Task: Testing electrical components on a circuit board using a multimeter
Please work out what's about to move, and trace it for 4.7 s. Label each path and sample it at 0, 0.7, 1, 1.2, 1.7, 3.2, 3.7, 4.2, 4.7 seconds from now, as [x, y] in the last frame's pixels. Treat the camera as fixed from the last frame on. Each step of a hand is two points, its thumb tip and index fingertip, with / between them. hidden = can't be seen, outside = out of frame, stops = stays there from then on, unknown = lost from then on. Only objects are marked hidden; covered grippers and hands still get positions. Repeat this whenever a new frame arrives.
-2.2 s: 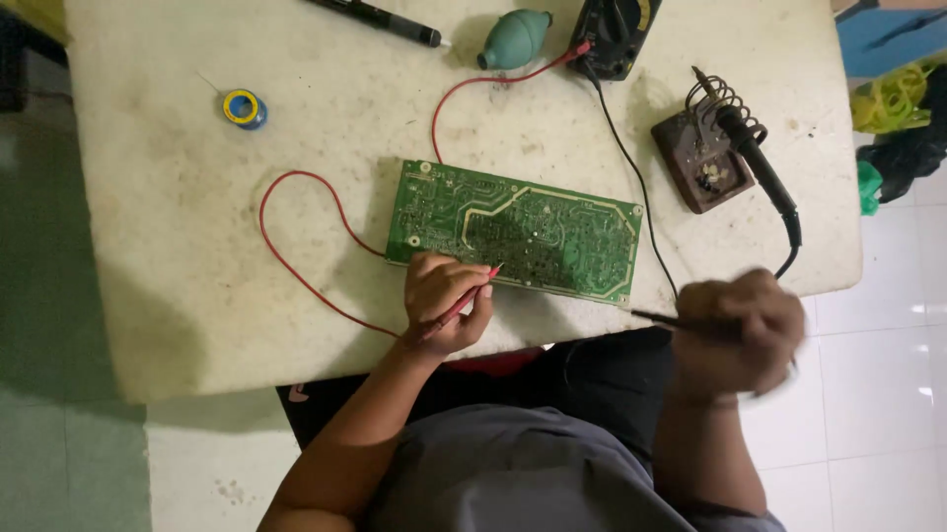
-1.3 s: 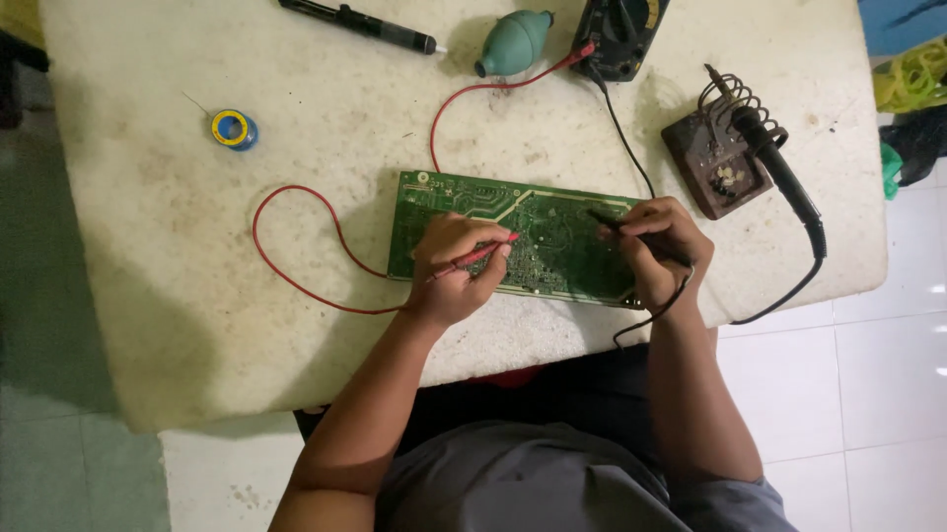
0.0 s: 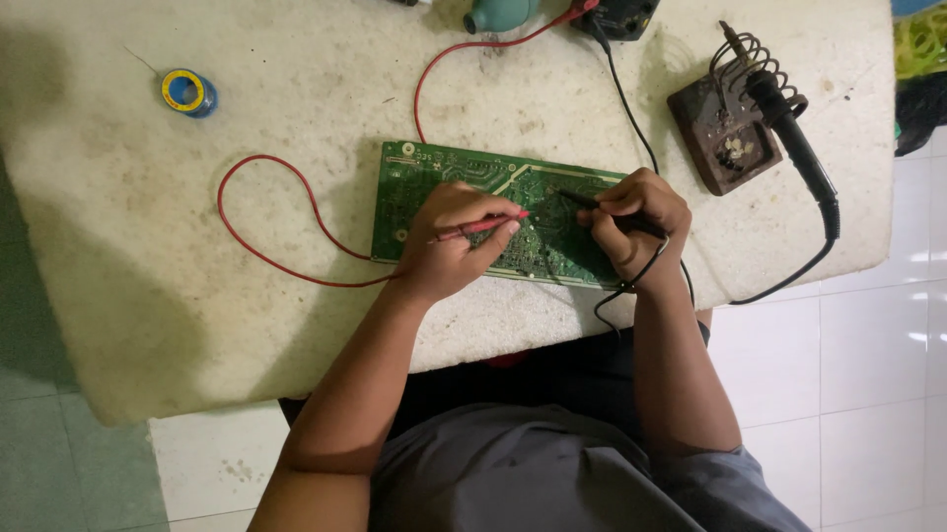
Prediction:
left hand: [514, 221]/[519, 215] [522, 232]/[526, 225] [522, 232]/[527, 225] [522, 232]/[527, 224] [521, 234]/[526, 226] [505, 215]/[508, 206] [508, 211]/[512, 198] stops

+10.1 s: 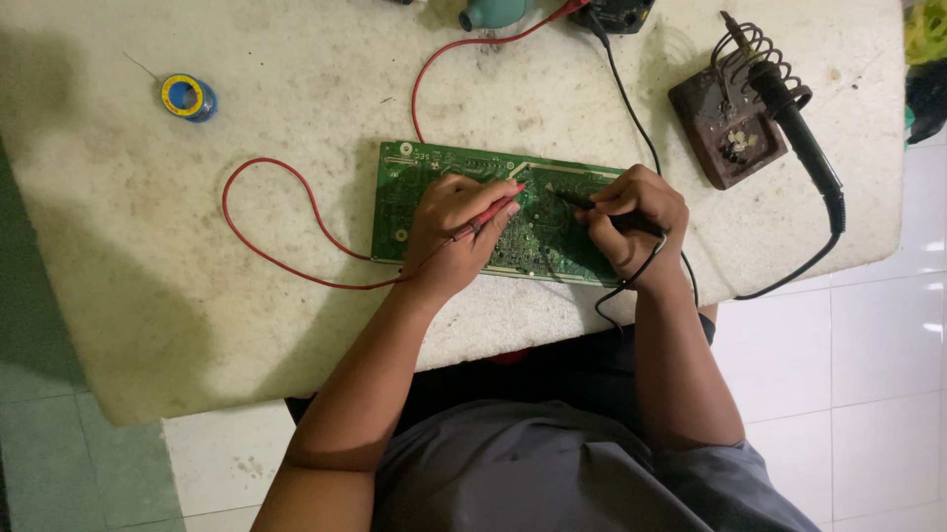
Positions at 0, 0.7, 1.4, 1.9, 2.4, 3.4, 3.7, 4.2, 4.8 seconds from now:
red multimeter probe: [485, 216] [485, 217] [506, 230] stops
left hand: [511, 203]/[517, 189] [514, 205]/[518, 191] [532, 223]/[540, 204] [533, 219]/[540, 203] [533, 219]/[540, 207] stops
right hand: [591, 209]/[602, 218] [591, 208]/[604, 217] [597, 203]/[608, 211] [608, 210]/[622, 216] [606, 214]/[617, 222] stops

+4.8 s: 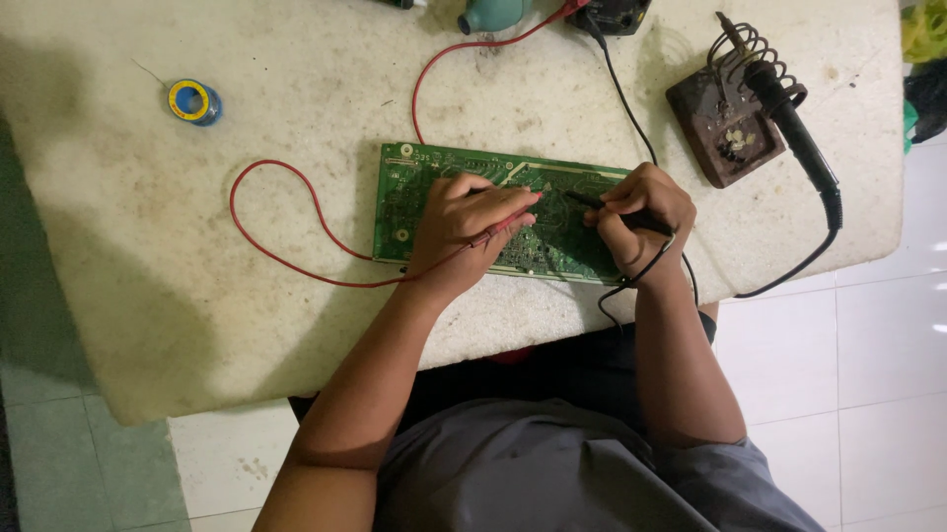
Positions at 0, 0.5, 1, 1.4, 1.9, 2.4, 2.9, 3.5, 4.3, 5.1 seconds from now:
red multimeter probe: [505, 223] [504, 208] stops
black multimeter probe: [616, 211] [633, 220] [633, 237] [628, 235] stops
right hand: [605, 208]/[616, 217] [613, 221]/[630, 223] [620, 235]/[638, 248] [619, 229]/[633, 243] stops

